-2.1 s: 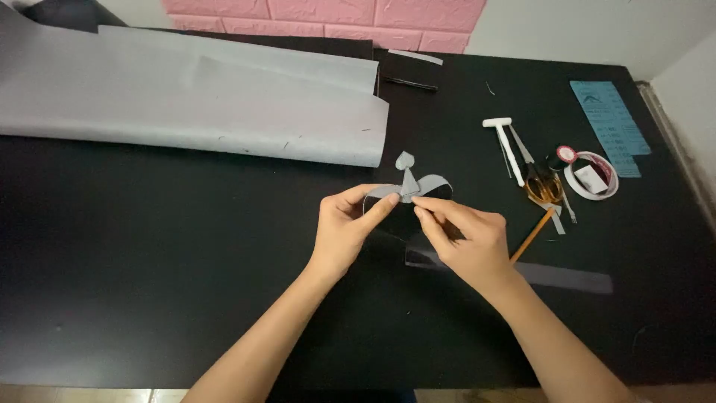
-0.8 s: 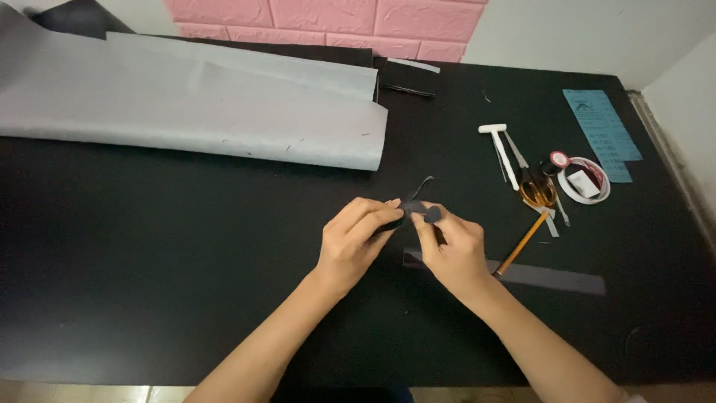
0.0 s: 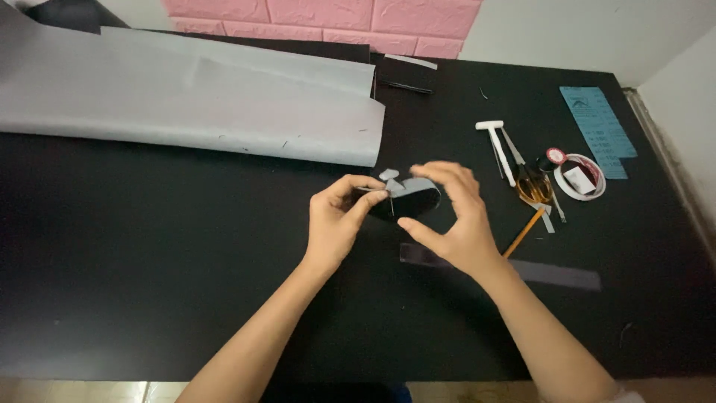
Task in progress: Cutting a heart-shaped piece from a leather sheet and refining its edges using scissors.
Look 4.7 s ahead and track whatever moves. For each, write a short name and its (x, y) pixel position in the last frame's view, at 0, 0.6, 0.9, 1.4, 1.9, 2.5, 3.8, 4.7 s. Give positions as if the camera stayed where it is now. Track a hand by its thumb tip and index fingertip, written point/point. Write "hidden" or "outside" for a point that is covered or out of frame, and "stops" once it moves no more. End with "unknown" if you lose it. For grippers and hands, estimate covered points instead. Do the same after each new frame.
heart-shaped black and gray leather piece: (401, 199) (409, 210) (410, 213) (411, 215) (411, 212) (413, 211) (411, 224) (408, 217)
thin sewing needle: (393, 208) (393, 215) (394, 217) (397, 218) (399, 211) (407, 190) hidden hidden
left hand: (383, 194)/(384, 188) (395, 200)/(394, 194) (393, 204)/(393, 198) (396, 206)/(395, 200) (395, 205)/(395, 200) (395, 208)/(397, 202) (403, 213)/(403, 190) (393, 207)/(392, 198)
right hand: (399, 220)/(416, 174) (396, 228)/(410, 202) (396, 231)/(410, 202) (395, 231)/(411, 199) (397, 220)/(408, 200) (404, 215)/(412, 207) (492, 151)/(488, 153) (592, 134)/(591, 136)

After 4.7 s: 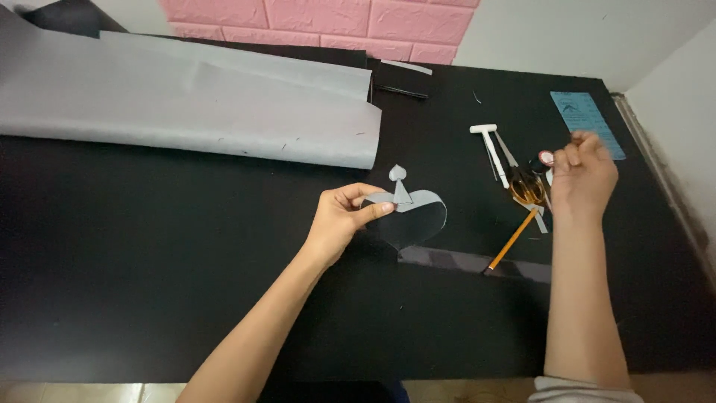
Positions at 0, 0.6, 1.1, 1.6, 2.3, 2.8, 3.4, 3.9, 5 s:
heart-shaped black and gray leather piece: (406, 217) (402, 211) (402, 215) (405, 218) (403, 220) (404, 226) (405, 228) (406, 231) (412, 227)
left hand: (391, 207)/(391, 199) (387, 201)/(388, 188) (396, 204)/(395, 192) (394, 202)/(393, 189) (396, 203)/(393, 193) (397, 208)/(395, 199) (396, 209)/(397, 202) (399, 210)/(399, 205) (406, 213)/(402, 200)
right hand: (583, 136)/(582, 139) (580, 135)/(577, 138) (416, 193)/(410, 185) (406, 207)/(410, 204) (404, 209)/(410, 202) (405, 208)/(412, 205) (407, 207)/(417, 209) (410, 201)/(412, 209) (413, 197)/(410, 197)

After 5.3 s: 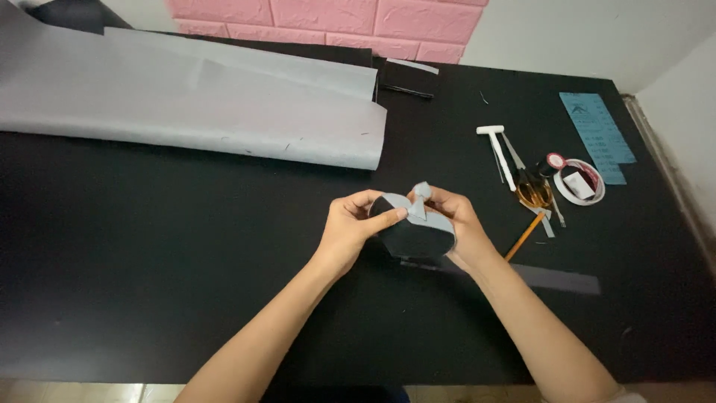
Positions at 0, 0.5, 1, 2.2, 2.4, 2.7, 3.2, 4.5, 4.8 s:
heart-shaped black and gray leather piece: (413, 228) (404, 205) (431, 217) (396, 198) (392, 197) (393, 196) (303, 161) (405, 204) (405, 203)
left hand: (407, 215)/(403, 202) (394, 215)/(397, 202) (403, 253)/(422, 244) (387, 196)/(381, 208) (384, 195)/(380, 195) (388, 202)/(385, 197) (301, 153)/(303, 159) (399, 203)/(395, 192) (400, 203)/(399, 191)
right hand: (409, 206)/(410, 209) (398, 214)/(398, 219) (433, 236)/(429, 258) (391, 236)/(398, 257) (418, 199)/(418, 204) (463, 190)/(445, 210) (541, 154)/(520, 170) (416, 205)/(408, 200) (415, 206)/(408, 199)

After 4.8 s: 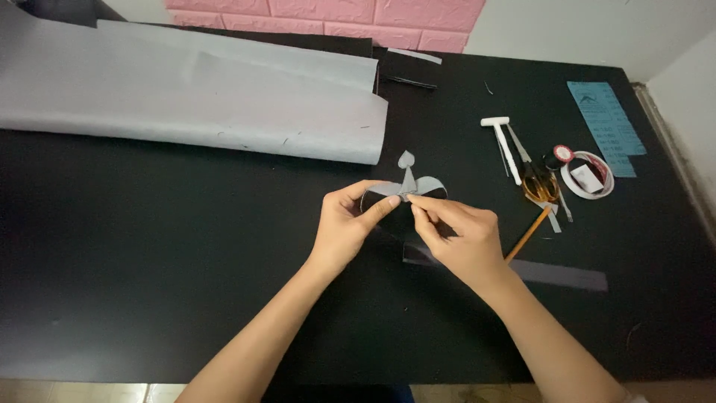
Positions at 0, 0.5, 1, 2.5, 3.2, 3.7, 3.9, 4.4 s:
heart-shaped black and gray leather piece: (405, 200) (404, 201) (410, 202) (412, 212) (410, 222) (423, 232) stops
left hand: (399, 200)/(398, 187) (399, 200)/(399, 189) (391, 215)/(405, 200) (400, 202)/(401, 194) (402, 204)/(401, 198) (411, 221)/(411, 207) stops
right hand: (415, 203)/(408, 196) (415, 203)/(406, 195) (416, 207)/(412, 204) (401, 221)/(410, 206) (465, 162)/(412, 197) (421, 200)/(424, 212) (456, 180)/(458, 188) (507, 148)/(502, 155)

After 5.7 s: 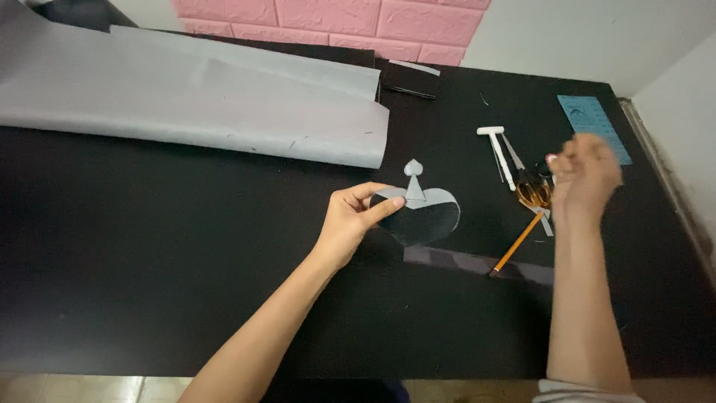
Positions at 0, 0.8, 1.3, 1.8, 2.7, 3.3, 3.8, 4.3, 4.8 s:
left hand: (399, 203)/(404, 191) (406, 204)/(404, 193) (406, 205)/(403, 197) (407, 208)/(403, 198) (410, 207)/(405, 194) (414, 213)/(409, 194) (413, 208)/(406, 191) (403, 201)/(396, 188) (408, 206)/(402, 194)
right hand: (581, 140)/(580, 148) (418, 211)/(421, 203) (413, 210)/(418, 211) (419, 203)/(424, 211) (417, 204)/(413, 209) (414, 210)/(416, 215) (413, 210)/(413, 208) (419, 216)/(419, 200) (407, 223)/(412, 204)

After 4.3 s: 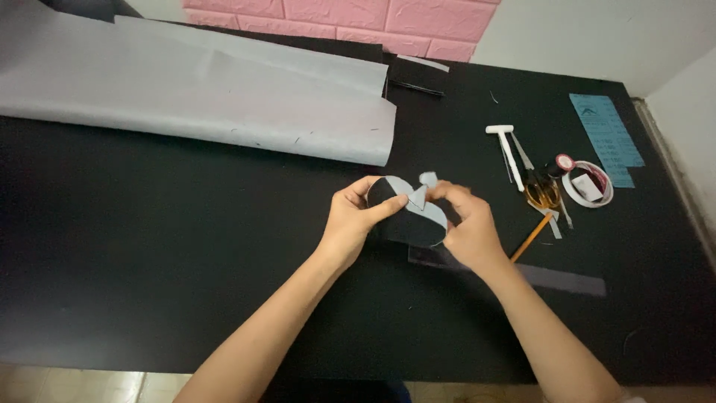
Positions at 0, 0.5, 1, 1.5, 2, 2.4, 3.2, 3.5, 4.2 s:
heart-shaped black and gray leather piece: (409, 217) (416, 222) (414, 223) (416, 222) (414, 218) (415, 219) (419, 225) (419, 227) (418, 231)
left hand: (408, 200)/(401, 186) (413, 205)/(407, 193) (413, 205)/(406, 193) (414, 203)/(406, 194) (409, 200)/(403, 190) (406, 202)/(401, 194) (412, 205)/(407, 198) (412, 207)/(407, 200) (418, 212)/(413, 203)
right hand: (424, 216)/(425, 199) (412, 222)/(417, 204) (408, 221)/(416, 204) (408, 217)/(416, 200) (424, 201)/(427, 206) (416, 211)/(431, 207) (429, 198)/(438, 205) (432, 196)/(438, 205) (432, 195)/(438, 216)

